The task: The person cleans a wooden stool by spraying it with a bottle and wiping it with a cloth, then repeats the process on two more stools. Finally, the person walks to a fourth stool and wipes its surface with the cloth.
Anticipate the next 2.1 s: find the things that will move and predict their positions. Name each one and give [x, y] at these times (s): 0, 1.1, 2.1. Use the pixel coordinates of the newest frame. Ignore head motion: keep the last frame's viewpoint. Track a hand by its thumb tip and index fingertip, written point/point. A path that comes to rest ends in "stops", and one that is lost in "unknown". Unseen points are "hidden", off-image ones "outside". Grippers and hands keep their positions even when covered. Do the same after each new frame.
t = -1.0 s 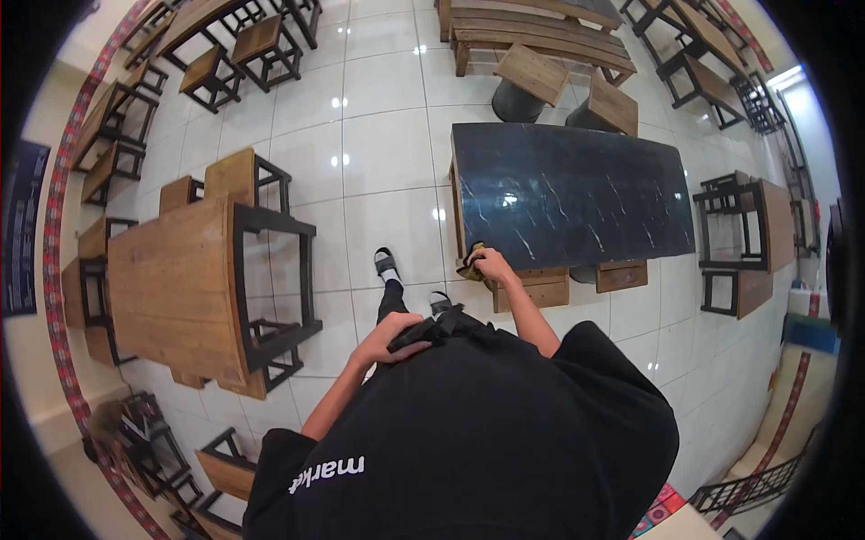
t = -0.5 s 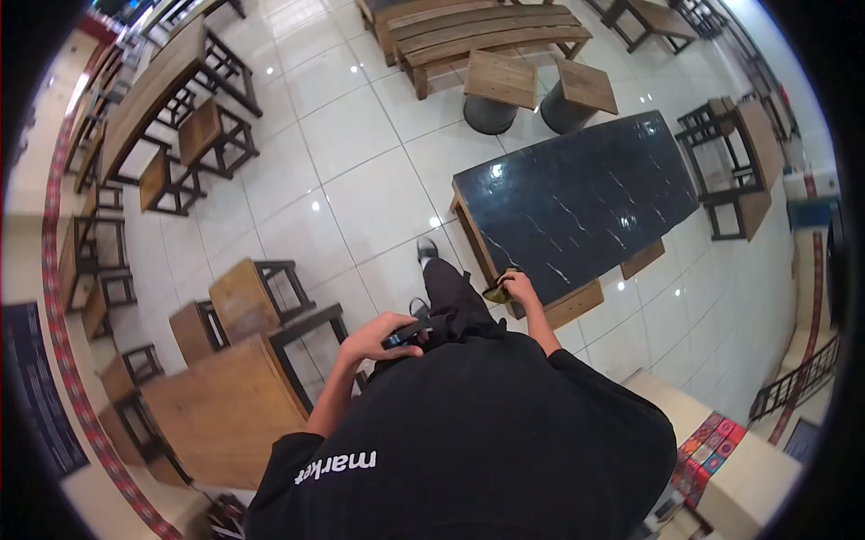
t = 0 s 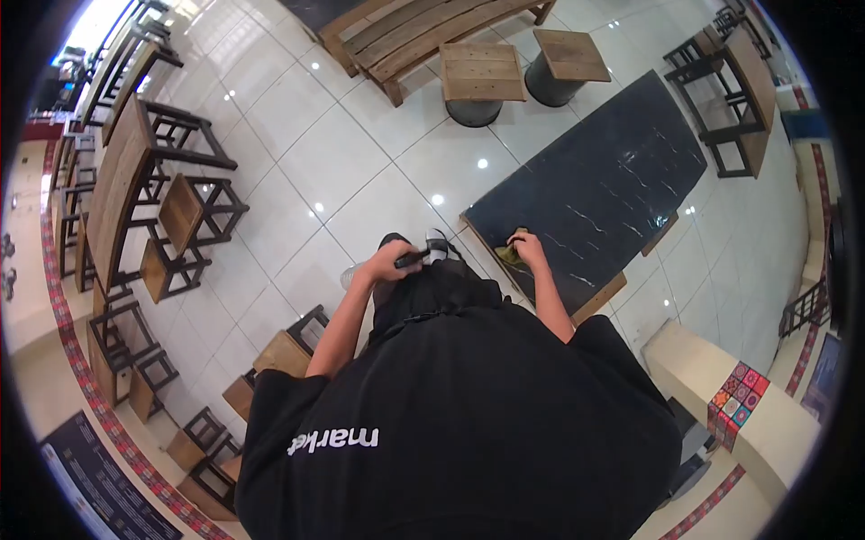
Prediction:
yellow-green cloth: [510, 251] [510, 148] [492, 111]
clear spray bottle with black trigger: [381, 270] [405, 96] [367, 86]
left hand: [421, 269]/[419, 260] [430, 117]/[433, 133] [371, 106]/[381, 116]
right hand: [517, 248]/[510, 245] [513, 147]/[505, 149] [501, 102]/[502, 109]

